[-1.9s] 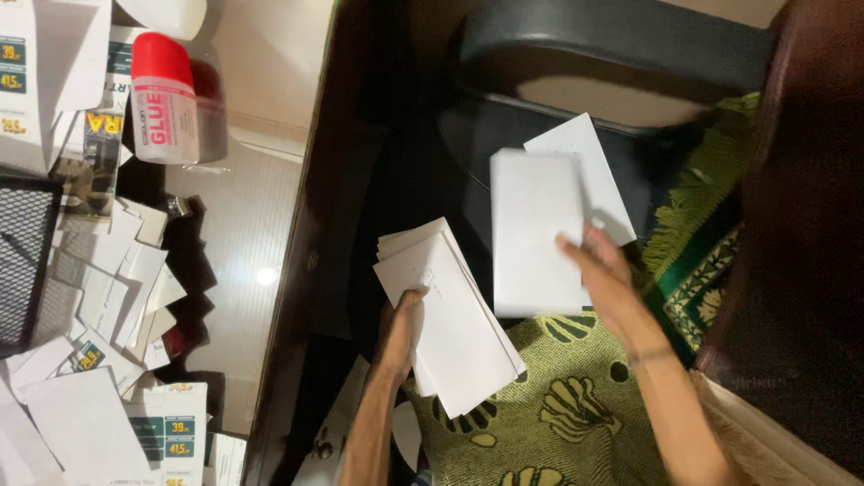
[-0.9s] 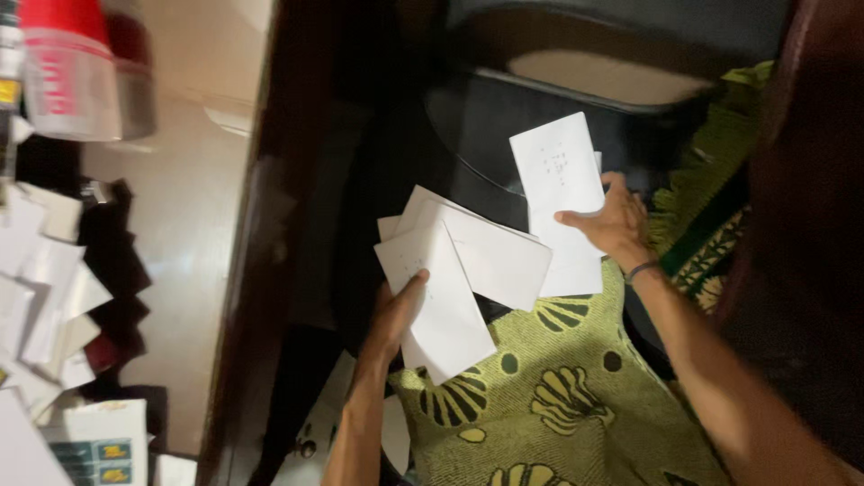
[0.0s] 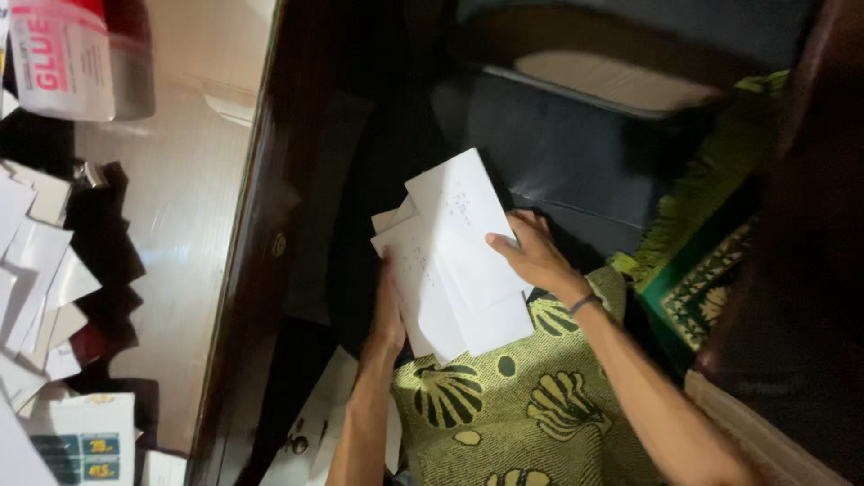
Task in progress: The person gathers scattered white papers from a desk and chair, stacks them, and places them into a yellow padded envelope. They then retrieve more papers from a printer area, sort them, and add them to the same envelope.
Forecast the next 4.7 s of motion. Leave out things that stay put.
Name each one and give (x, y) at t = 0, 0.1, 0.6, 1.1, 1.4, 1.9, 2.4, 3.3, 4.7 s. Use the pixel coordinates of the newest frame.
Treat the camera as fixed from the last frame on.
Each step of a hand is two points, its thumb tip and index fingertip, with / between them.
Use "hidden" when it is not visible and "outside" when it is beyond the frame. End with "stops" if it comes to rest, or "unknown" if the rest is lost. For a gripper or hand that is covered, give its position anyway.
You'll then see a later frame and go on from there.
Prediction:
stack of white envelopes: (439, 286) (441, 283) (432, 275) (436, 280) (448, 275) (466, 238) (488, 239) (526, 385) outside
pair of white envelopes: (473, 243) (477, 246) (504, 248) (495, 226) (474, 256) hidden hidden hidden hidden
left hand: (388, 246)/(406, 244) (426, 259)/(410, 258) (376, 246)/(406, 242) (439, 272)/(417, 263) (390, 249)/(412, 251) (468, 274)/(461, 254) (485, 253)/(447, 225) (519, 450)/(484, 332) outside
right hand: (471, 227)/(480, 202) (484, 225)/(498, 202) (521, 229)/(518, 205) (537, 211)/(535, 201) (479, 271)/(497, 236) (469, 283)/(481, 242) (495, 254)/(505, 212) (544, 359)/(530, 322) outside

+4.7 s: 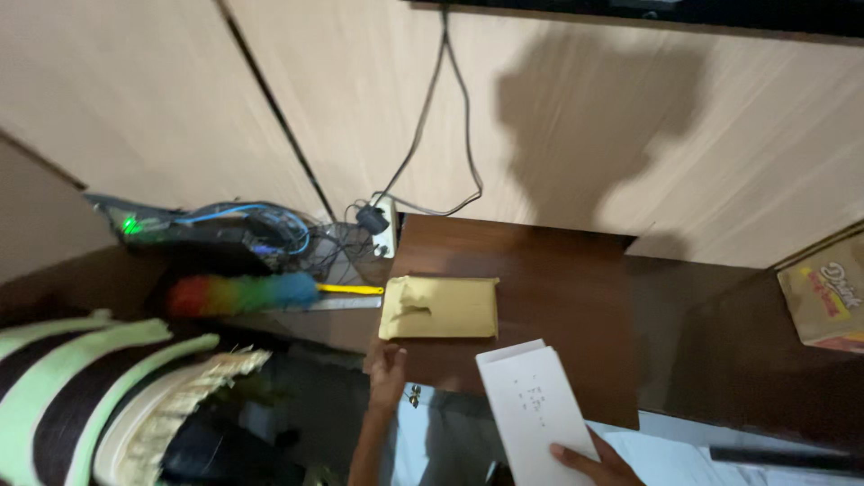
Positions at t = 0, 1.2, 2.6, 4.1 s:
stack of white envelopes: (540, 421) outside (527, 398) (533, 390)
yellow padded envelope: (440, 308) (506, 302) (516, 271) (516, 309)
left hand: (406, 337)/(400, 334) (485, 351)/(487, 324) (528, 310)/(532, 307) (505, 257)/(489, 269)
right hand: (548, 439)/(562, 418) outside (528, 394)/(535, 387) (539, 363)/(550, 362)

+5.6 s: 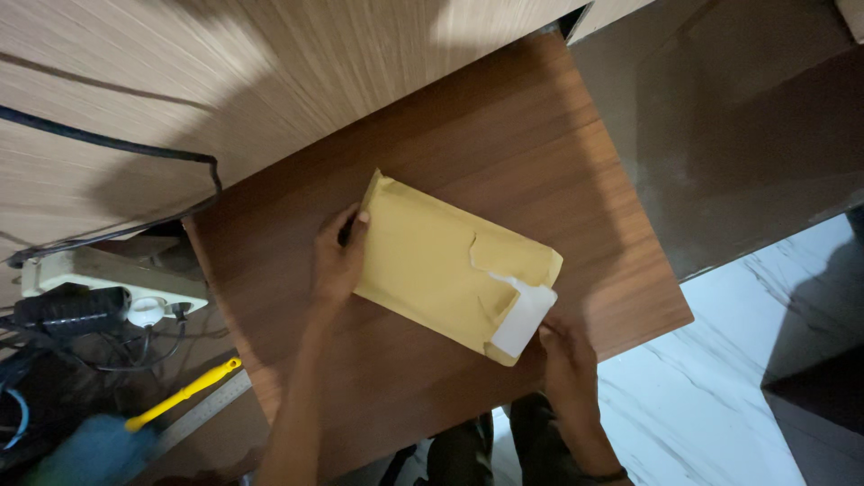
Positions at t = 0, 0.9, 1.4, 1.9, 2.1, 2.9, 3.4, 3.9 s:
left hand: (366, 210)/(360, 203) (365, 213)/(355, 200) (356, 237)/(341, 217) outside/(374, 439) outside outside outside outside
right hand: (548, 333)/(541, 320) (515, 296)/(514, 281) (529, 286)/(525, 272) (576, 297)/(547, 303) (518, 326)/(494, 336) outside outside outside

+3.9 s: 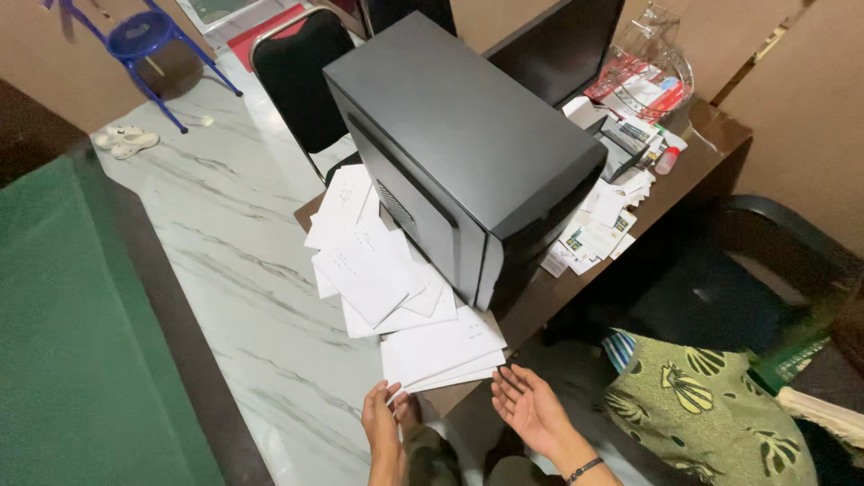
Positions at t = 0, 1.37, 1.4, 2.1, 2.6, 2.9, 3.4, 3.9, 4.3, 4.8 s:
stack of white envelopes: (367, 274) (373, 329) (374, 333) (398, 348) (396, 362) (379, 352) (388, 352) (389, 350) (436, 375) (449, 357)
white addressed envelope: (439, 348) (439, 350) (441, 353) (487, 397) (387, 357) hidden hidden hidden hidden hidden
pair of white envelopes: hidden hidden hidden (371, 317) (371, 317) (390, 338) (406, 365) (321, 314) hidden hidden
left hand: (378, 379)/(386, 371) (353, 315)/(361, 306) (354, 319)/(362, 310) (371, 335)/(385, 323) (384, 335)/(395, 331) (362, 329)/(373, 329) (365, 317)/(379, 315) (366, 325)/(378, 326) (397, 357)/(412, 344) (433, 358)/(440, 351)
right hand: (509, 355)/(493, 361) (427, 324)/(503, 362) (428, 326)/(505, 368) (475, 380)/(500, 395) (371, 337)/(396, 347) (428, 340)/(490, 381) (465, 388)/(480, 385) (354, 331)/(404, 323) (393, 333)/(405, 325) (426, 353)/(450, 337)

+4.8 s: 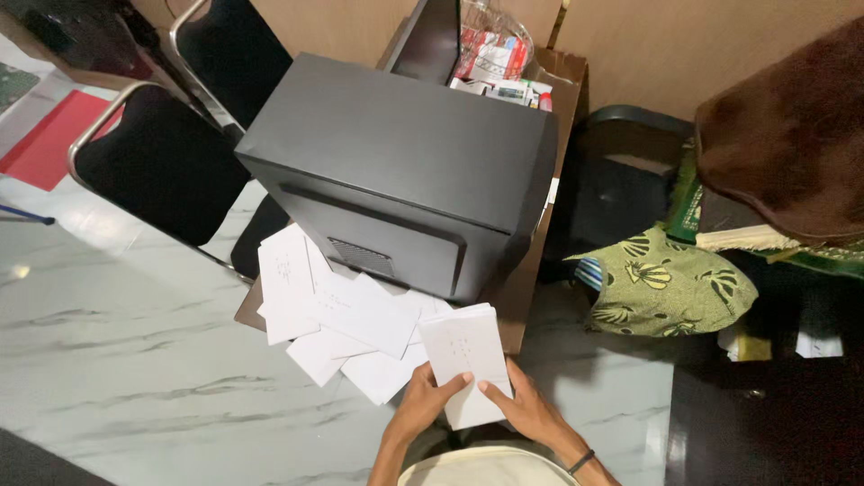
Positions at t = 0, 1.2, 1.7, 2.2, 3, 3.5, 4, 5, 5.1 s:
stack of white envelopes: (467, 364) (232, 359) (211, 340) (206, 345) (201, 327) (210, 344) (196, 348) (215, 352) (213, 362)
white addressed envelope: (365, 315) (345, 311) (220, 342) hidden hidden hidden hidden hidden hidden
white addressed envelope: (288, 286) (288, 286) (288, 286) (288, 277) (237, 339) hidden hidden hidden hidden
white addressed envelope: hidden hidden hidden hidden (249, 255) (255, 255) (246, 253) (216, 351) hidden
white addressed envelope: hidden hidden hidden hidden hidden hidden hidden (226, 259) (247, 265)
left hand: (468, 375)/(466, 364) (207, 333)/(244, 332) (211, 320)/(240, 320) (180, 322)/(216, 322) (199, 308)/(226, 311) (193, 323)/(218, 326) (181, 324)/(204, 329) (206, 333)/(233, 333) (200, 346)/(224, 350)
right hand: (470, 374)/(475, 346) (333, 311)/(354, 289) (193, 312)/(215, 318) (227, 271)/(258, 266) (191, 296)/(223, 292) (237, 275)/(296, 235) (243, 261)/(260, 265) (185, 240)/(229, 218) (218, 268)/(264, 236)

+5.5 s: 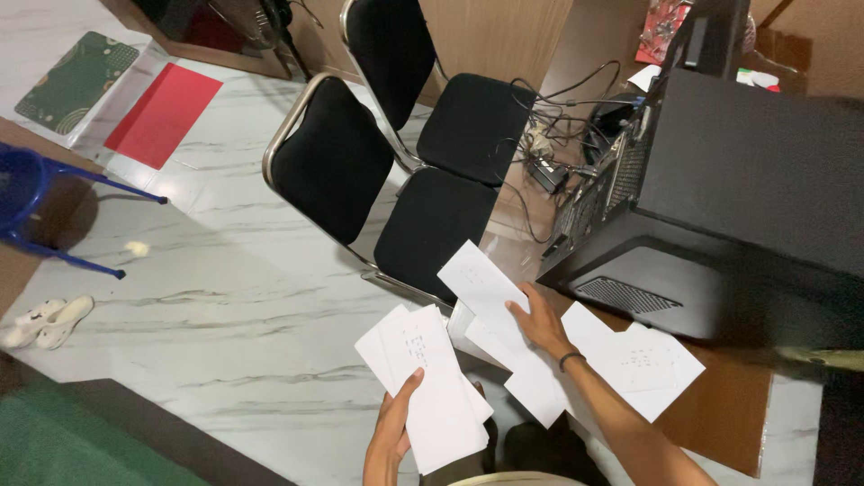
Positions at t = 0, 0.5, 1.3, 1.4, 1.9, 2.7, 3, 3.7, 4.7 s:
stack of white envelopes: (429, 386) (433, 371) (446, 389) (445, 388) (501, 386) (495, 398) (506, 401) (631, 391) (609, 376)
white addressed envelope: (493, 300) (433, 371) hidden hidden hidden hidden hidden hidden hidden
white addressed envelope: (628, 362) (628, 362) (634, 370) (629, 376) (518, 392) hidden hidden hidden hidden
white addressed envelope: hidden hidden (683, 413) (683, 413) (683, 413) (660, 434) (528, 412) hidden hidden
left hand: (420, 370)/(422, 369) (418, 350)/(425, 345) (447, 372)/(441, 366) (449, 370)/(441, 367) (499, 377)/(486, 364) (495, 384)/(487, 376) (488, 371)/(497, 371) (616, 409)/(606, 375) (583, 380)/(539, 332)
right hand: (484, 285)/(495, 270) (441, 348)/(454, 319) (612, 336)/(646, 367) (611, 350)/(622, 365) (537, 382)/(583, 350) (665, 444)/(683, 419) (518, 412)/(547, 372) (616, 405)/(622, 388) (624, 389)/(630, 347)

